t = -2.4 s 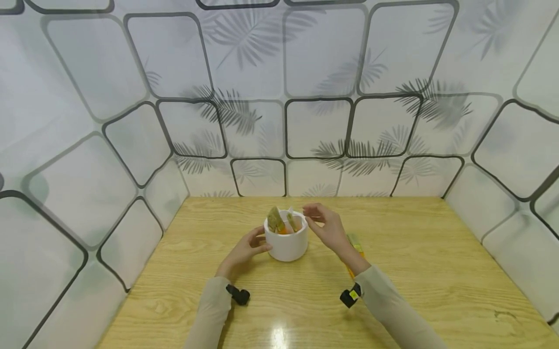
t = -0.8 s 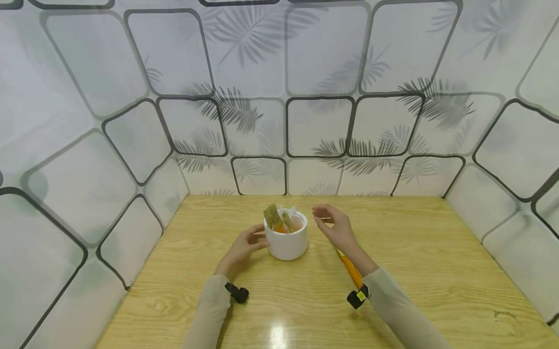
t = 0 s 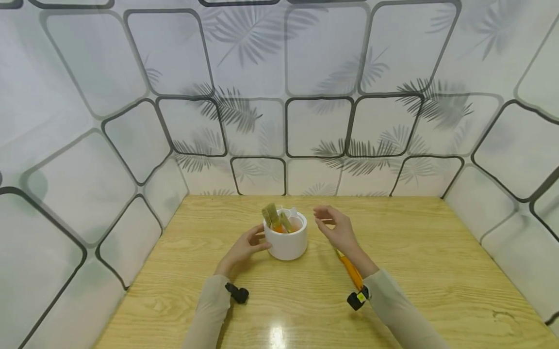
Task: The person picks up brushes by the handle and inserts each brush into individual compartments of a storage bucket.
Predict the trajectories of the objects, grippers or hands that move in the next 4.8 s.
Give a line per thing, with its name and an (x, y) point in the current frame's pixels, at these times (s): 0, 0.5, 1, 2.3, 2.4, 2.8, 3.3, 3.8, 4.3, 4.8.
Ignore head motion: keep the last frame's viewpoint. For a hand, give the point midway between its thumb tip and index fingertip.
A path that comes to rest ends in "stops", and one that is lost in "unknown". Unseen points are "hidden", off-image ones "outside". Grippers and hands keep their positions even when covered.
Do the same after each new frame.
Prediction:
right hand: (315, 214) (317, 215) (320, 217) (327, 220) (327, 221) (332, 222) (338, 222) (343, 222) (346, 224) (349, 225)

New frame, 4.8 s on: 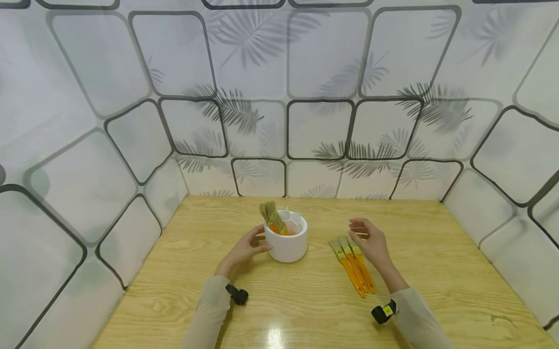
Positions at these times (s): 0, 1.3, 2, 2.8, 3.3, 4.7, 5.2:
right hand: (349, 226) (355, 233) (356, 239) (357, 245) (358, 250) stops

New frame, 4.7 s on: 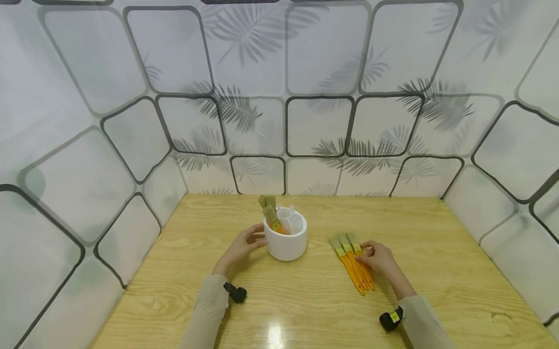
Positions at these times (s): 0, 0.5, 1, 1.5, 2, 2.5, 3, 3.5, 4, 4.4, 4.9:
orange-handled paintbrush: (362, 260) (362, 260) (362, 259) (363, 259) (365, 258) (365, 258) (363, 256) (362, 251) (357, 245) (354, 240) (351, 238)
right hand: (358, 252) (358, 252) (360, 251) (360, 251) (362, 252) (363, 252) (360, 249) (357, 243) (355, 239) (351, 236) (348, 232)

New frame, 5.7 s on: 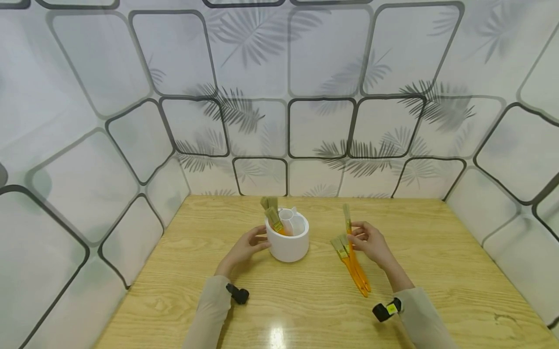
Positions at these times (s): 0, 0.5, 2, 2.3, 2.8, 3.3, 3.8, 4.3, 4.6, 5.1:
orange-handled paintbrush: (350, 235) (348, 232) (343, 227) (343, 226) (340, 224) (338, 221) (336, 221) (333, 219) stops
right hand: (348, 231) (347, 229) (343, 220) (343, 221) (340, 219) (338, 217) (336, 217) (334, 216) stops

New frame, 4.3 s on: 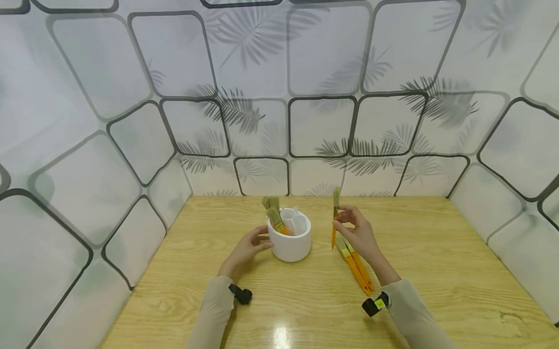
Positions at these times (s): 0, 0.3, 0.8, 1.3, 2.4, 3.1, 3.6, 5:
orange-handled paintbrush: (335, 218) (332, 217) (331, 216) (327, 217) (322, 212) (317, 207) (314, 205) (308, 207)
right hand: (335, 215) (333, 214) (331, 214) (328, 215) (323, 209) (317, 206) (314, 205) (309, 207)

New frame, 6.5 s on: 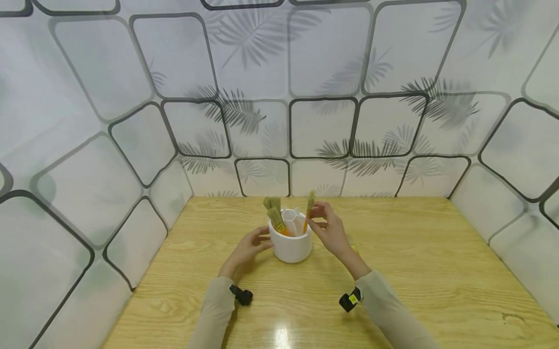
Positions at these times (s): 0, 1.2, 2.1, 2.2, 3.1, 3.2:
orange-handled paintbrush: (308, 213) (306, 219) (296, 229) stops
right hand: (309, 214) (306, 217) (310, 217) (311, 217) (320, 216) (321, 216)

